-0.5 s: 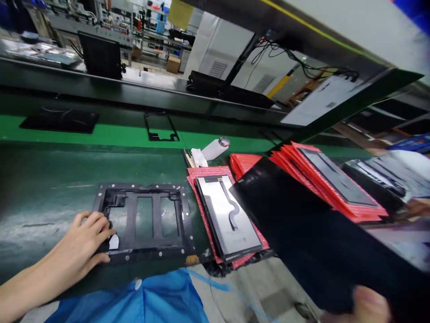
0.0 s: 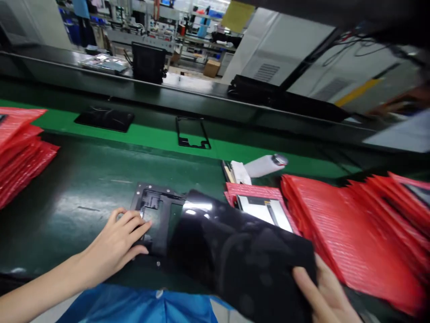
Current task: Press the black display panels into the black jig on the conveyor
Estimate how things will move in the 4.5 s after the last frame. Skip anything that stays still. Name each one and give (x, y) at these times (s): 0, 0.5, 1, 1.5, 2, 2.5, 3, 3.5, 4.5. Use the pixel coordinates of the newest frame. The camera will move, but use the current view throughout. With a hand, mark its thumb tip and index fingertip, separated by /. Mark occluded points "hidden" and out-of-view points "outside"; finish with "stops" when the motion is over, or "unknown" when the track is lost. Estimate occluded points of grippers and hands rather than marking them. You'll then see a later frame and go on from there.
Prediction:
glossy black display panel: hidden (182, 235) (180, 230) (179, 232) (180, 230) (175, 229) (172, 227) stops
left hand: (144, 245)/(152, 222) (140, 232)/(147, 204) (141, 229)/(147, 202) (134, 220)/(144, 200) (139, 236)/(149, 204) (139, 234)/(148, 206) (147, 211)/(153, 188) unknown

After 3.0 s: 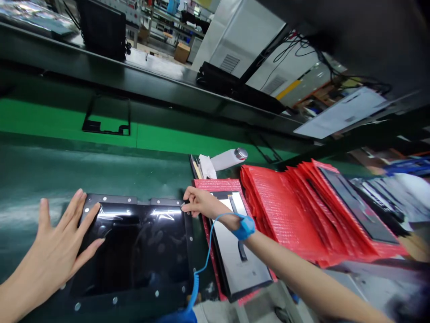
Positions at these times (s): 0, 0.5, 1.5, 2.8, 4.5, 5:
glossy black display panel: (131, 249) (129, 257) (132, 240) (141, 247) (72, 113) (72, 113)
right hand: (181, 208)/(186, 200) (179, 209)/(186, 200) (185, 270)/(193, 225) (143, 218)/(142, 203) unknown

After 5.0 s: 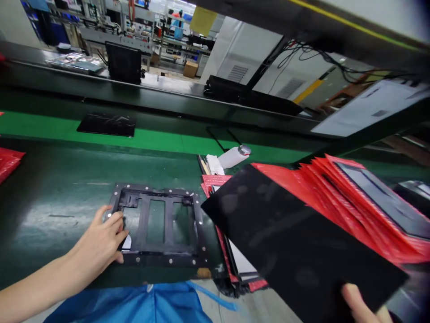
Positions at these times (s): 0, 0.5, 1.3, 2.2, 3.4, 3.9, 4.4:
glossy black display panel: hidden (178, 237) (168, 230) (168, 227) (150, 230) (149, 228) (81, 122)
left hand: (131, 252)/(126, 235) (123, 242)/(129, 207) (119, 232)/(124, 201) (116, 238)/(125, 204) (126, 209)/(131, 184) (112, 237)/(121, 209) (124, 240)/(119, 205)

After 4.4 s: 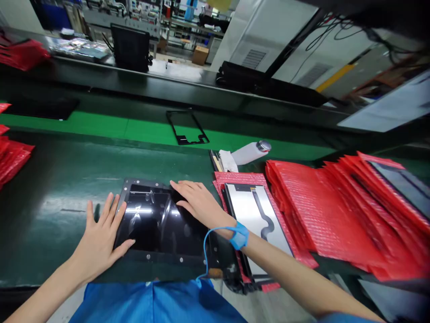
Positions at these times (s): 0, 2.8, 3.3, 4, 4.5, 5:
glossy black display panel: hidden hidden (206, 240) (172, 227) (170, 226) (170, 224)
left hand: (134, 237)/(129, 202) (134, 243)/(142, 231) (129, 229)/(141, 213) (130, 226)/(136, 200) (124, 217)/(136, 200) (129, 236)/(137, 199)

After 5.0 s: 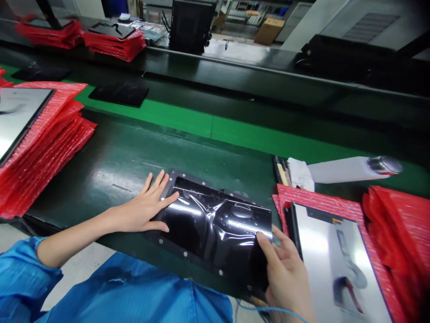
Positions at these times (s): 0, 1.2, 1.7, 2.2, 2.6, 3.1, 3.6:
glossy black display panel: (216, 230) (204, 225) (206, 221) (215, 228) (210, 231) (208, 231) (206, 228)
left hand: (169, 227)/(183, 193) (180, 204)/(189, 176) (159, 222)/(175, 198) (168, 224)/(179, 196) (165, 218)/(177, 196) (163, 231)/(176, 195) (173, 222)/(172, 193)
right hand: (258, 228)/(268, 221) (255, 208)/(266, 204) (259, 283)/(268, 236) (254, 269)/(269, 237) (253, 269)/(264, 237) (251, 267)/(262, 236) (233, 208)/(220, 190)

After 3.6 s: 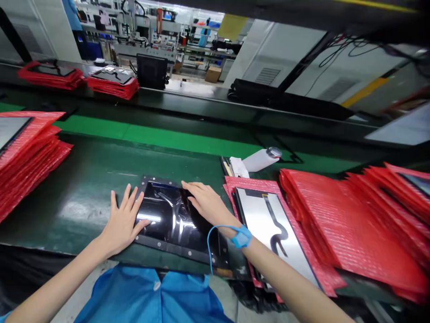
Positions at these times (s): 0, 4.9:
stack of screens in red bubble wrap: (113, 83) (133, 95)
left hand: (148, 219)/(145, 192) (130, 95)/(122, 96)
right hand: (192, 197)/(182, 184) (151, 91)/(151, 93)

